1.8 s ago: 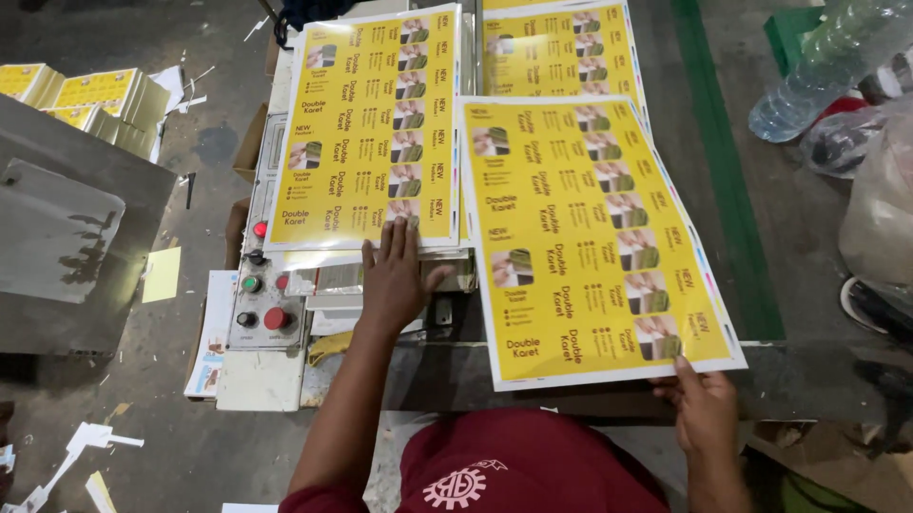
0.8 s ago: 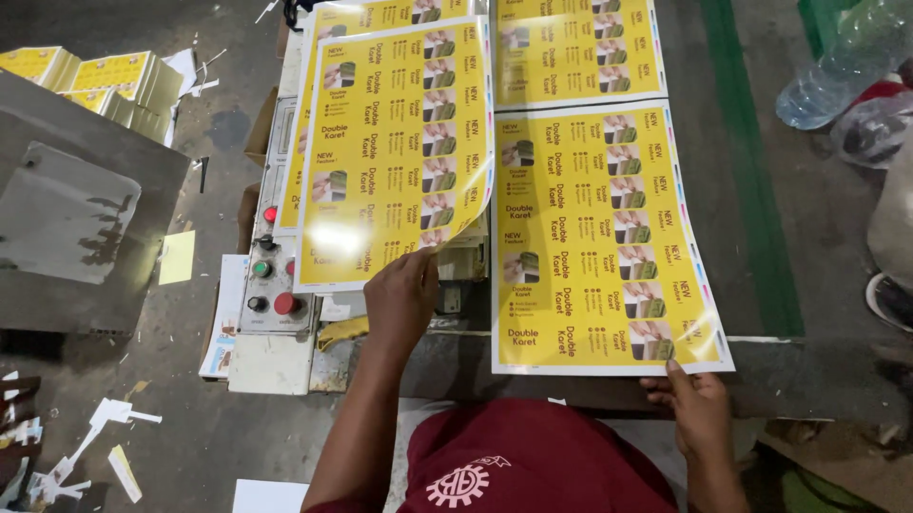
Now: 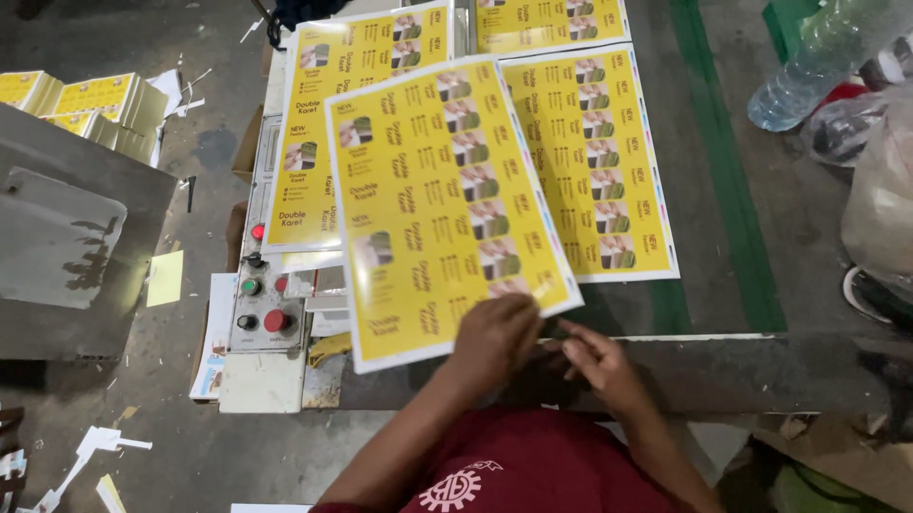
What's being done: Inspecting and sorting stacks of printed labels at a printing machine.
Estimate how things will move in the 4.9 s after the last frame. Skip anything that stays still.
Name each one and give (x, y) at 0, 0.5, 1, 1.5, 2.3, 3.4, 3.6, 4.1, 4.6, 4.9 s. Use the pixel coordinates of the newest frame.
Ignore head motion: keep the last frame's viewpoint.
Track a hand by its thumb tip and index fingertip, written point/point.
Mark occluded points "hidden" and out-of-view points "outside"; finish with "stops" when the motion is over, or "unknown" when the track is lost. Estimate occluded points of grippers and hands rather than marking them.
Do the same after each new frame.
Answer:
yellow printed label sheet: (445, 207) (538, 228) (600, 244) (598, 244) (543, 49) stops
yellow printed label sheet: (357, 71) (357, 71) (357, 71) (357, 71) (365, 150) (609, 241) (614, 246) (597, 251) (569, 210) (529, 58)
yellow printed label sheet: hidden hidden hidden hidden hidden (367, 125) (370, 138) (378, 154) (384, 170) (399, 184)
left hand: (538, 321)/(535, 314) (441, 260)/(441, 246) (422, 262)/(405, 228) (418, 258)/(402, 210) (394, 246)/(397, 239) (433, 256)/(401, 211) (422, 263)/(407, 228) (416, 248)/(415, 244) (429, 267)/(431, 264) (463, 289)/(464, 275)
right hand: (568, 344)/(564, 328) (658, 340)/(651, 331) (698, 370)/(694, 366) (690, 372)/(684, 371) (661, 307)/(665, 296) (703, 359)/(698, 352) (707, 369)/(700, 364) (695, 374)/(688, 373) (650, 320)/(648, 314) (645, 332)/(650, 314)

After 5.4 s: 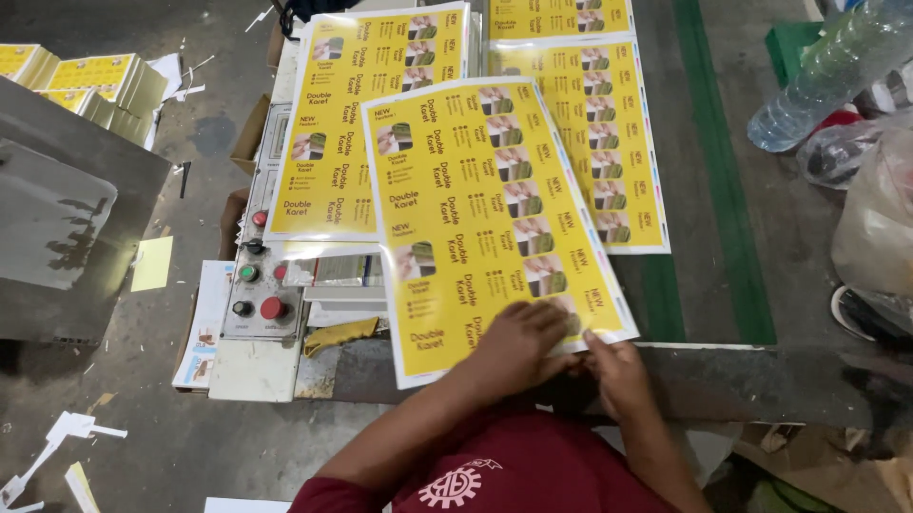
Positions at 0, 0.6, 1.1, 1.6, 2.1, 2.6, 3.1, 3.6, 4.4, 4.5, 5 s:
yellow printed label sheet: (488, 221) (610, 245) (605, 255) (585, 229) (563, 48) stops
yellow printed label sheet: (349, 114) (349, 114) (385, 134) (404, 159) (416, 179) (498, 221) (611, 243) (600, 256) (574, 212) (566, 50) (566, 50)
yellow printed label sheet: hidden hidden hidden (387, 32) (387, 32) (387, 32) (387, 32) (379, 143) (395, 168) (398, 171) (479, 231)
left hand: (563, 350)/(560, 327) (447, 259)/(406, 216) (405, 232)/(405, 234) (436, 264)/(433, 261) (465, 295)/(466, 277) (540, 327)/(535, 312) (441, 252)/(402, 216) (404, 233)/(405, 238) (437, 266)/(438, 260) (440, 274)/(440, 266) (566, 363)/(562, 337)
right hand: (590, 334)/(583, 326) (695, 369)/(688, 367) (689, 384)/(682, 381) (659, 353)/(652, 353) (639, 347)/(638, 329) (605, 344)/(594, 339) (697, 374)/(691, 366) (688, 380)/(680, 377) (651, 323)/(649, 316) (653, 332)/(660, 315) (586, 349)/(578, 350)

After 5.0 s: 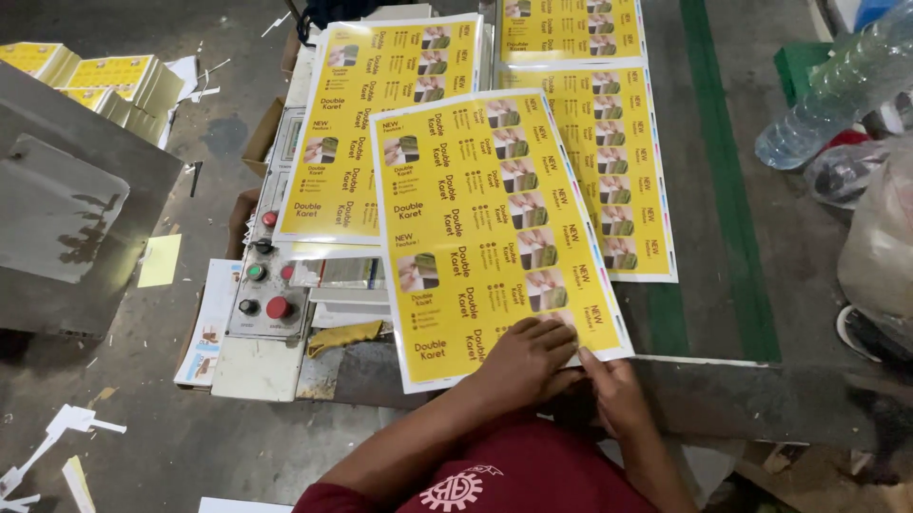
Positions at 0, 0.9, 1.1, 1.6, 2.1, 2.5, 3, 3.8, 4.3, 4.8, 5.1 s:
yellow printed label sheet: (492, 235) (606, 261) (605, 266) (598, 252) (527, 37) stops
yellow printed label sheet: (364, 114) (364, 114) (393, 137) (422, 161) (414, 162) (469, 224) (540, 239) (591, 297) (574, 287) (516, 53) (516, 53)
yellow printed label sheet: hidden hidden hidden (407, 29) (407, 29) (407, 29) (407, 29) (359, 132) (370, 138) (365, 160) (437, 271)
left hand: (571, 371)/(568, 345) (433, 266)/(419, 235) (417, 241)/(416, 229) (437, 268)/(436, 259) (431, 269)/(432, 255) (538, 344)/(538, 326) (449, 254)/(444, 239) (408, 233)/(405, 237) (409, 233)/(408, 238) (422, 244)/(425, 238) (532, 388)/(533, 360)
right hand: (590, 359)/(582, 360) (690, 393)/(687, 390) (687, 395)/(683, 395) (668, 387)/(662, 387) (660, 336)/(668, 323) (569, 367)/(562, 346) (662, 345)/(654, 335) (711, 404)/(704, 393) (684, 356)/(681, 352) (659, 365)/(658, 344) (577, 375)/(566, 361)

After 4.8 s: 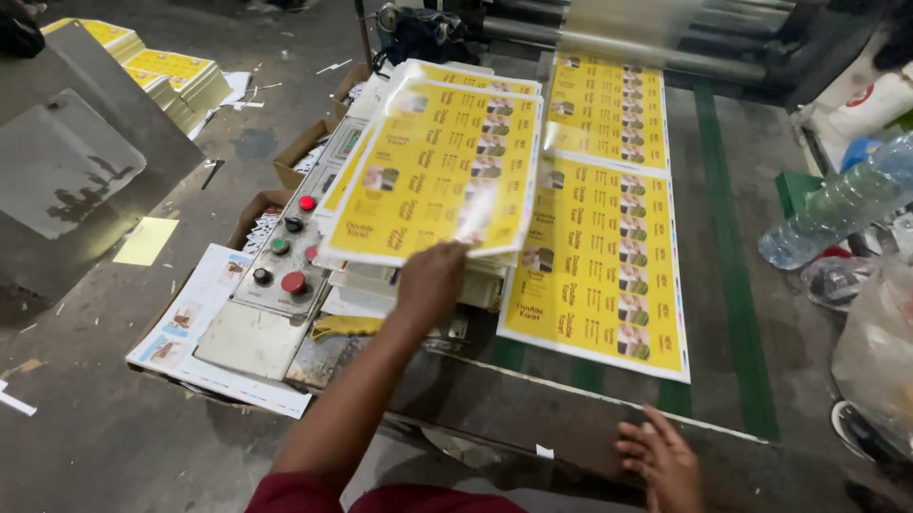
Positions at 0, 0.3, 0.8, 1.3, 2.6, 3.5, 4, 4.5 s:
yellow printed label sheet: (442, 171) (487, 267) (584, 319) (628, 368) (610, 158) stops
yellow printed label sheet: hidden (411, 144) (411, 144) (411, 144) (454, 181) hidden hidden (606, 330)
yellow printed label sheet: hidden hidden hidden hidden (463, 79) (463, 79) (440, 154) (440, 162)
left hand: (461, 259)/(463, 256) (541, 403)/(547, 375) (485, 297)/(481, 261) (464, 265)/(449, 247) (485, 268)/(486, 257) (477, 296)/(460, 244) (443, 261)/(440, 260) (443, 258)/(438, 261)
right hand: (648, 426)/(647, 410) (570, 421)/(560, 409) (668, 460)/(668, 440) outside/(715, 509) (590, 430)/(584, 410) unknown

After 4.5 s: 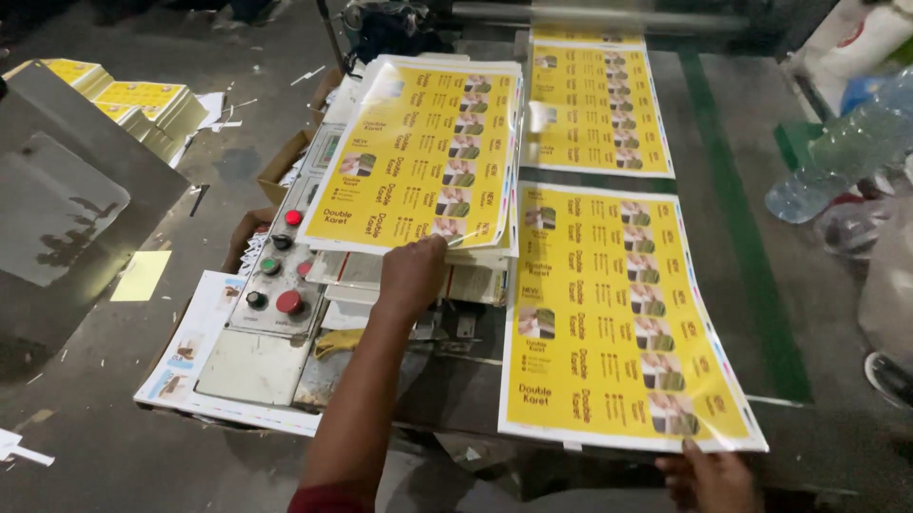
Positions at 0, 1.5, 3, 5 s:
yellow printed label sheet: (616, 306) (598, 118) hidden hidden
yellow printed label sheet: (417, 154) (618, 275) (614, 240) (608, 97)
yellow printed label sheet: hidden (415, 145) (421, 153) (626, 311)
left hand: (436, 254)/(431, 258) (460, 253)/(443, 221) (428, 255)/(427, 256) (444, 253)/(442, 241)
right hand: (694, 445)/(684, 444) (693, 415)/(700, 393) (680, 375)/(690, 359) (710, 453)/(701, 451)

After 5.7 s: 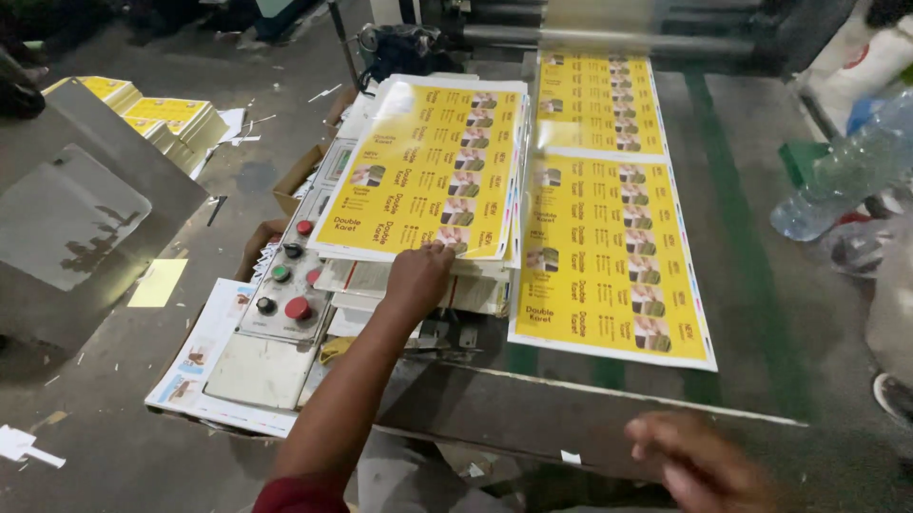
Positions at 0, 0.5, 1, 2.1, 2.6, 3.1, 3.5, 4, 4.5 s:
yellow printed label sheet: (428, 168) (436, 171) (425, 137) (635, 319) (615, 255) (607, 146) stops
yellow printed label sheet: hidden hidden hidden (435, 172) (435, 174) (453, 200) (550, 259) (652, 329) (631, 313)
yellow printed label sheet: hidden hidden hidden hidden hidden (420, 167) (420, 167) (420, 167) (443, 173)
left hand: (444, 264)/(441, 258) (450, 269)/(454, 270) (443, 238)/(445, 241) (457, 284)/(444, 251) (448, 282)/(452, 264) (481, 294)/(486, 278) (553, 388)/(552, 344) (459, 278)/(448, 251) (440, 270)/(439, 264)

